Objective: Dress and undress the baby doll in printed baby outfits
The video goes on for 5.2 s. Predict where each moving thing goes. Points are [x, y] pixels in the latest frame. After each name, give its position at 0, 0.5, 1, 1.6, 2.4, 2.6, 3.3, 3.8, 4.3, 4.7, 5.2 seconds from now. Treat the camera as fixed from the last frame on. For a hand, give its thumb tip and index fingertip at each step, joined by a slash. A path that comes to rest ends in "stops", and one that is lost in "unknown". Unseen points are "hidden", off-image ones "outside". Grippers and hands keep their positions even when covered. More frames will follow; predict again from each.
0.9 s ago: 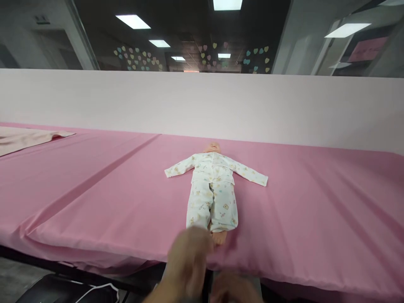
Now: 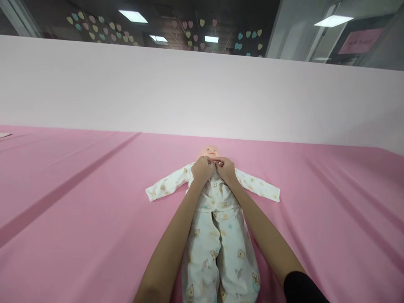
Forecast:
left hand: [211, 163]/[212, 164] [212, 162]/[212, 165] [212, 161]/[214, 163] [210, 174]/[218, 165] [212, 174]/[217, 160] [215, 174]/[217, 161] [214, 188]/[214, 177] [215, 190]/[219, 182] [215, 189]/[215, 178] [215, 189]/[217, 179] [211, 189]/[213, 183]
right hand: [217, 163]/[213, 162] [216, 164]/[218, 159] [216, 163]/[214, 159] [219, 175]/[216, 176] [223, 181]/[216, 183] [223, 182]/[218, 184] [220, 188]/[214, 179] [219, 190]/[212, 183] stops

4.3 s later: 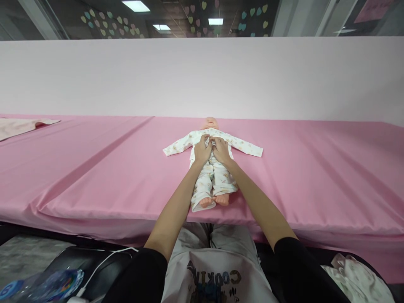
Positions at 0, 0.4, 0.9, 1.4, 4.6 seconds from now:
left hand: [209, 142]/[210, 136] [209, 142]/[211, 136] [207, 141]/[208, 140] [206, 145]/[208, 146] unknown
right hand: [214, 146]/[208, 140] [214, 146]/[210, 139] [214, 145]/[210, 141] [212, 145]/[211, 147] [214, 147]/[209, 149]

